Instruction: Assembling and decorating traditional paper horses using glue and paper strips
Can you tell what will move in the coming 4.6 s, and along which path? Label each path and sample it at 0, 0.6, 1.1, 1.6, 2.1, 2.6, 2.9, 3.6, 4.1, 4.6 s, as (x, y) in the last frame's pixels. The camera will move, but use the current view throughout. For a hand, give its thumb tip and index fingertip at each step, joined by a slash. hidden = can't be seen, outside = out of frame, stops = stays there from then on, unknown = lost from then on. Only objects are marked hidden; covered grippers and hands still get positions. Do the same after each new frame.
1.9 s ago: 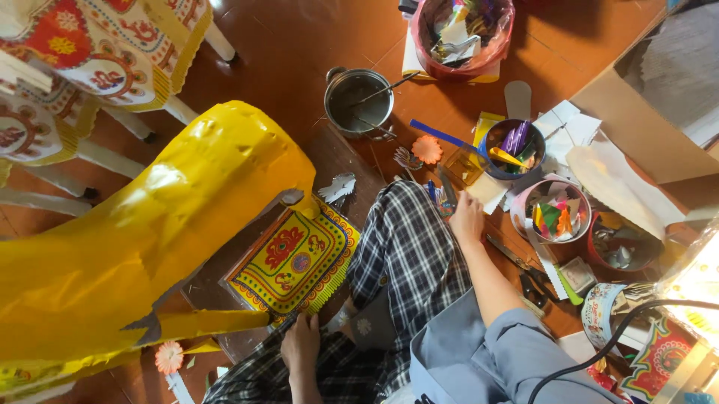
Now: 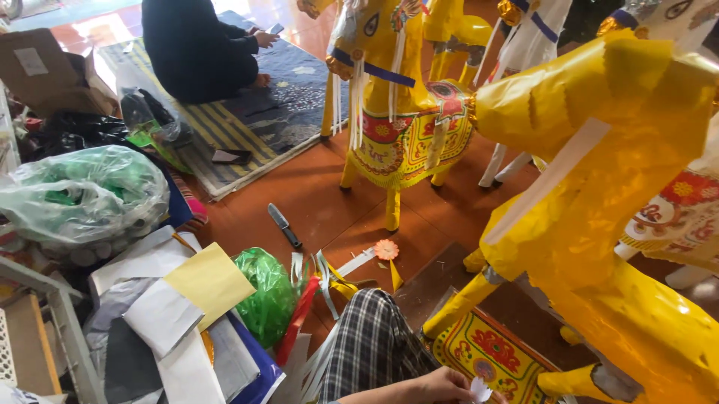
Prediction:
small patterned paper cutout with a serrated edge and white back: (480, 389) (467, 381) (475, 403) outside outside outside outside (567, 375) (539, 283) (601, 146)
left hand: (475, 396)/(466, 396) (466, 387)/(467, 387) outside outside outside outside outside (551, 379)/(554, 377) (531, 282)/(517, 279) (609, 161)/(588, 66)

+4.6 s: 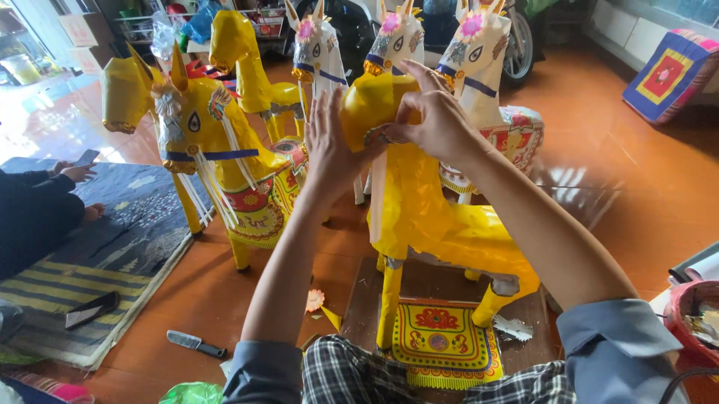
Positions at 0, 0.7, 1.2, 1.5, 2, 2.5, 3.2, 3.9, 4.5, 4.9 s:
left hand: (386, 142)/(340, 91) (369, 146)/(343, 87) (364, 149)/(328, 98) (299, 256)/(279, 237) outside (282, 402)/(287, 393) (307, 344)/(310, 325) (353, 333)/(349, 315) (409, 386)/(403, 383) (411, 387)/(398, 387)
right hand: (388, 134)/(402, 132) (385, 129)/(418, 60) (425, 145)/(447, 105) (478, 299)/(473, 289) (467, 374)/(466, 367) (472, 379)/(470, 376) (469, 376)/(466, 375) (473, 371)/(471, 361) outside outside

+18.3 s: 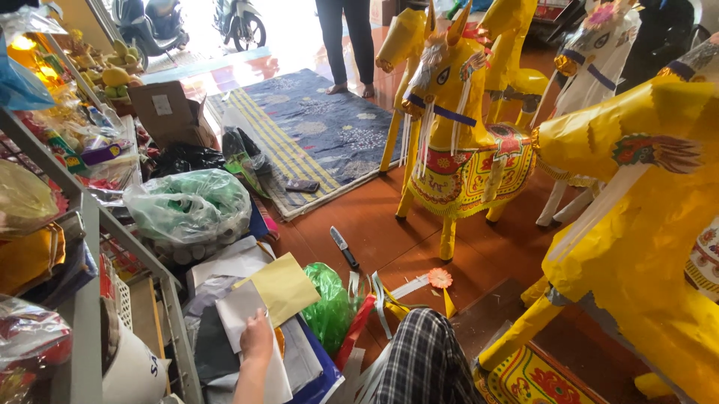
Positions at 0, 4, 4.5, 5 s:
left hand: (258, 324)/(263, 314) (278, 324)/(273, 323) (277, 325)/(274, 324) (324, 316)/(324, 305)

